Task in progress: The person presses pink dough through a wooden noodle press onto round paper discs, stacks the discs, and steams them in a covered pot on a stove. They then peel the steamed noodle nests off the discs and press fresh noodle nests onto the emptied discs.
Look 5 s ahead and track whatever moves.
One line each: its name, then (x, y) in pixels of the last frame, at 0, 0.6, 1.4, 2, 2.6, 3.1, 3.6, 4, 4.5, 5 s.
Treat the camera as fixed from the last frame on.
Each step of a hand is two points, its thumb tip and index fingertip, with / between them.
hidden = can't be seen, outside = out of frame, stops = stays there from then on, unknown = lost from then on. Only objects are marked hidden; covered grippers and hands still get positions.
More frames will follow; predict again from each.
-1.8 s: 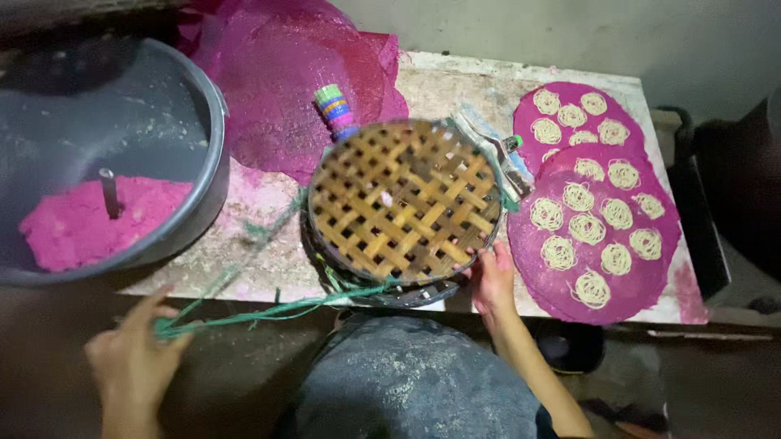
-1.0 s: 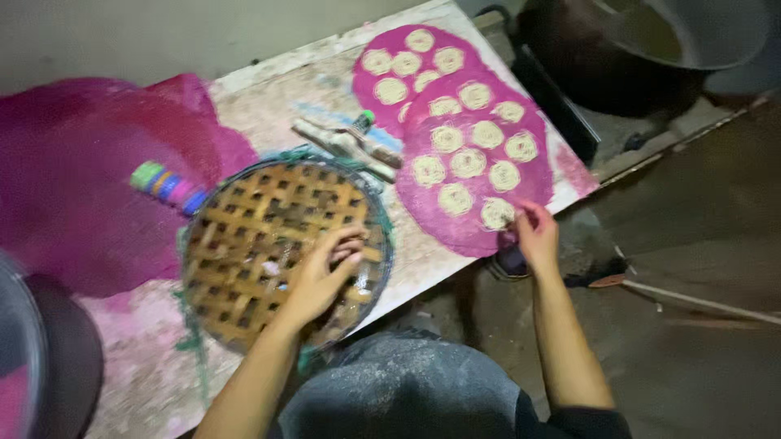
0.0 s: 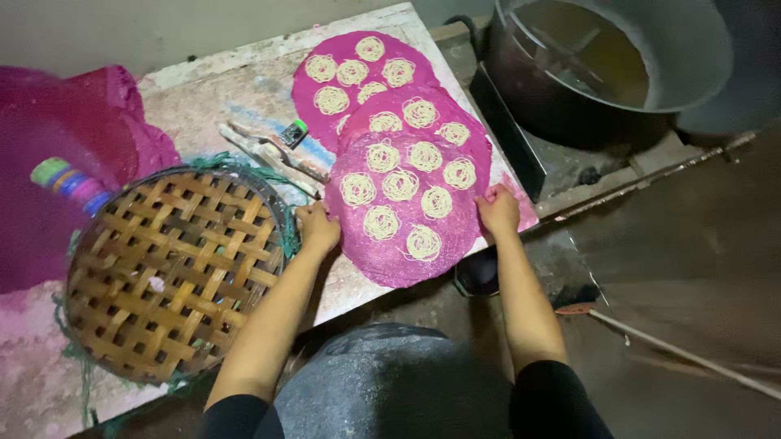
pink disc with noodle nests: (405, 207) (429, 177) (174, 252) (189, 245) stops
purple plastic spacer cup: (62, 179) (62, 179) (62, 179) (62, 179) (79, 188) (93, 195) (97, 211) stops
green plastic spacer cup: (56, 176) (56, 176) (56, 176) (56, 176) (32, 138) (87, 191) (114, 292) (132, 343) (155, 330) (142, 321)
green plastic spacer cup: (51, 173) (51, 173) (51, 173) (51, 173) (31, 133) (85, 187) (116, 289) (129, 340) (275, 197) (274, 197)
green plastic spacer cup: (46, 171) (46, 171) (46, 171) (46, 171) (32, 127) (89, 181) (128, 283) (149, 331) (283, 188) (129, 161)
left hand: (342, 209)/(329, 197) (355, 166)/(352, 162) (93, 305)/(81, 304) (86, 338)/(70, 332) (58, 389)/(51, 383) (74, 361)/(65, 352) (112, 361)/(106, 352) (167, 358)/(104, 332) (182, 339)/(123, 316) (110, 363)/(52, 350)
right hand: (471, 190)/(484, 188) (491, 118)/(494, 114) (258, 176)/(262, 176) (63, 178)/(31, 143) (11, 158)/(3, 105) (83, 213)/(70, 165) (127, 308)/(77, 284) (152, 352)/(99, 325) (276, 219)/(267, 174) (120, 186)/(116, 139)

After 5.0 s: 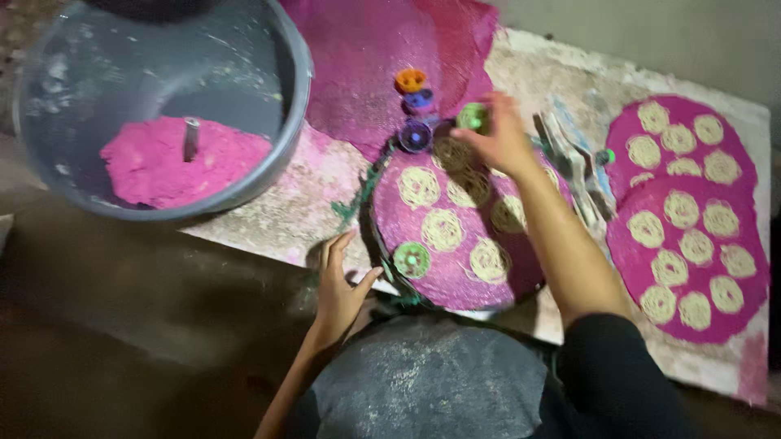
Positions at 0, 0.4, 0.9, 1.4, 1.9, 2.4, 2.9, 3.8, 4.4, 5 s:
pink disc with noodle nests: (687, 259) (687, 259) (687, 259) (687, 259) (687, 259) (687, 259) (693, 269) (711, 273) (767, 260) (475, 202)
woven bamboo tray: outside outside outside (420, 136) (480, 210) (464, 222) (492, 237) stops
green plastic spacer cup: (472, 118) (435, 112) (392, 104) stops
left hand: (381, 270)/(354, 231) (278, 248)/(254, 226) (270, 239)/(262, 222) (206, 168)/(252, 131) (360, 214)/(360, 179) (350, 213)/(346, 186) (603, 290)/(616, 271) (645, 238)/(622, 216) (701, 201)/(690, 184) (389, 198)/(389, 189)
right hand: (456, 135)/(484, 98) (304, 20)/outside outside (558, 179)/(568, 188) (553, 310)/(537, 296) (531, 317)/(521, 302) (780, 317)/outside outside outside (569, 169)/(572, 173)

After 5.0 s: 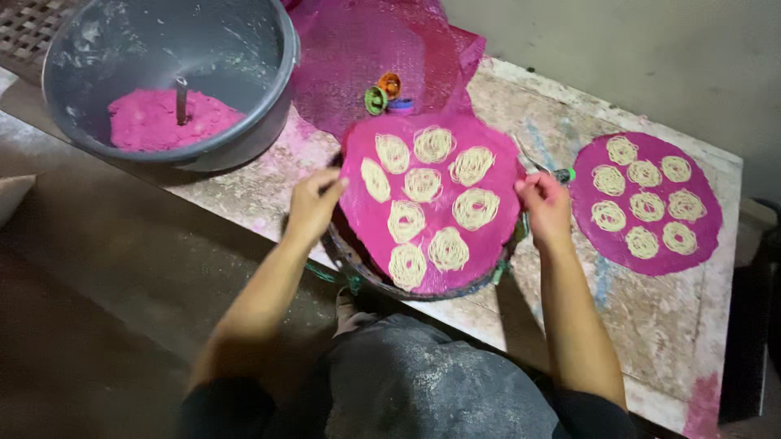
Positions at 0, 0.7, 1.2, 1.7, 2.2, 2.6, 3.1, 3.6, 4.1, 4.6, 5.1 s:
woven bamboo tray: hidden outside outside outside hidden hidden hidden hidden outside (288, 22) (423, 187)
orange plastic spacer cup: (389, 84) (389, 84) (397, 96) (400, 84) (376, 133) (375, 254) (514, 205) (505, 203) (505, 203) (505, 203) hidden
blue plastic spacer cup: (402, 105) hidden hidden hidden (365, 137) (365, 257) (375, 271) (375, 271) (375, 271) (375, 271) hidden
left hand: (348, 182)/(350, 176) (303, 215)/(301, 196) (262, 226)/(264, 211) (272, 217)/(274, 203) (296, 227)/(296, 212) (318, 245)/(320, 229) (319, 232)/(321, 216) outside outside (198, 52)/(213, 41) (321, 221)/(314, 186)
right hand: (522, 184)/(524, 188) (396, 86)/(404, 74) (378, 99)/(393, 96) (384, 101)/(399, 78) (367, 160)/(381, 121) (377, 283)/(365, 238) (484, 221)/(519, 187) (537, 218)/(558, 204) (576, 327)/(591, 322) (531, 162)/(545, 139) (517, 228)/(540, 201)

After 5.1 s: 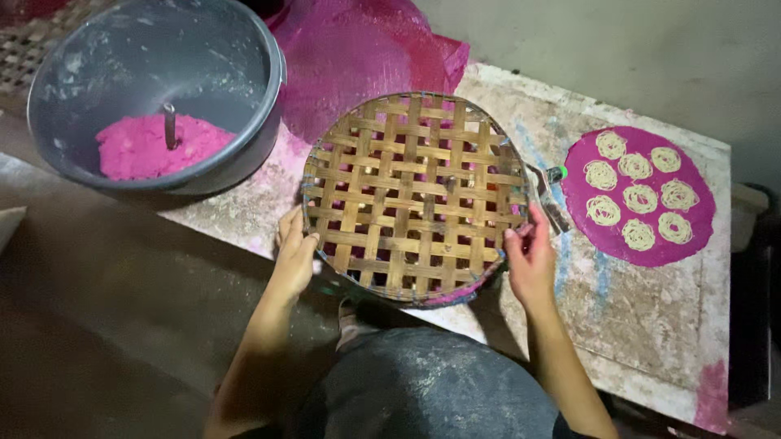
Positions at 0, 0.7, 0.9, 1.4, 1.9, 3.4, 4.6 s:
green carrying string: (327, 287) hidden hidden hidden hidden (310, 263) (433, 214)
pink disc with noodle nests: (637, 195) (637, 195) (638, 204) (632, 206) (649, 200) (441, 190) (523, 218)
woven bamboo tray: (415, 195) (395, 218) (369, 232) (369, 232) (369, 232) (369, 232) (457, 397)
left hand: (313, 236)/(304, 202) (379, 210)/(369, 176) (555, 189)/(563, 162) (612, 166)/(585, 148) (636, 144)/(620, 135) (322, 258)/(328, 258) (623, 36)/outside
right hand: (509, 232)/(531, 203) (601, 244)/(613, 228) (710, 236)/(720, 233) (723, 210)/(720, 219) (741, 184)/(748, 186) (578, 189)/(568, 191) outside

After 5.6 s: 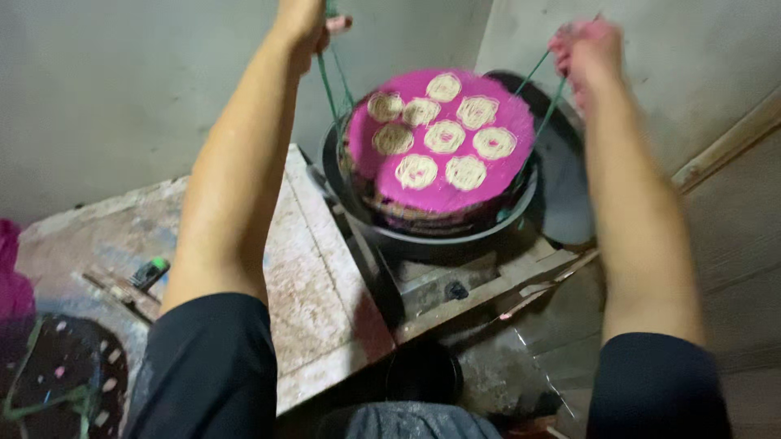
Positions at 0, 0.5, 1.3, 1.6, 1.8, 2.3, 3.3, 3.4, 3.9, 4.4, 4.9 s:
green carrying string: (330, 85) (306, 142) (320, 168) (320, 168) (320, 168) (320, 168) (320, 168) (320, 168) hidden hidden hidden
pink disc with noodle nests: (439, 138) (426, 181) (411, 172) (411, 172) (411, 172) (411, 172) hidden hidden hidden hidden hidden
woven bamboo tray: (409, 212) (367, 222) (397, 179) (397, 179) (397, 179) (397, 179) hidden hidden hidden hidden hidden
metal pot lid: (561, 171) (561, 171) (549, 157) (536, 149) (522, 142) (471, 129) (416, 152) (414, 149) (403, 150) hidden hidden
right hand: (560, 21)/(550, 24) (543, 136)/(543, 120) (550, 124)/(540, 127) (546, 97)/(542, 117) (559, 95)/(556, 112) (446, 53)/(456, 58) (376, 84)/(394, 89) (375, 83)/(393, 87) (345, 181)/(342, 167) (109, 394)/(96, 383) outside

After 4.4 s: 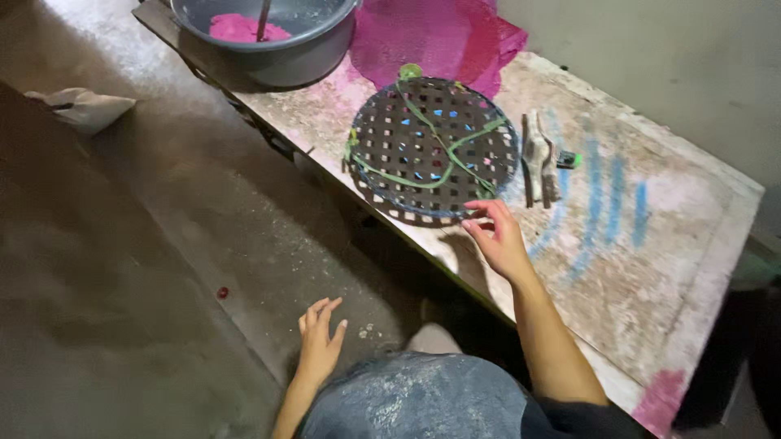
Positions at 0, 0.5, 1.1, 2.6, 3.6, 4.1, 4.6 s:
green plastic spacer cup: (410, 73) (410, 73) (441, 82) hidden (423, 179) hidden hidden
black lattice tray with green string: (431, 146) (431, 146) (422, 148) (433, 164) (430, 34) (424, 58) (438, 150)
empty pink mesh disc: (409, 37) (409, 37) (409, 37) (398, 46) (441, 45) (432, 68) (440, 153)
left hand: (345, 323)/(340, 299) (349, 205)/(342, 184) (369, 188)/(379, 170) (378, 190)/(394, 179) (365, 74)/(369, 60) (349, 93)/(359, 79) (365, 156)/(379, 148)
right hand: (469, 225)/(471, 210) (432, 71)/(437, 63) (440, 82)/(434, 79) (450, 58)/(454, 59) (508, 185)/(526, 179) (426, 193)/(447, 182) (516, 234)/(529, 223)

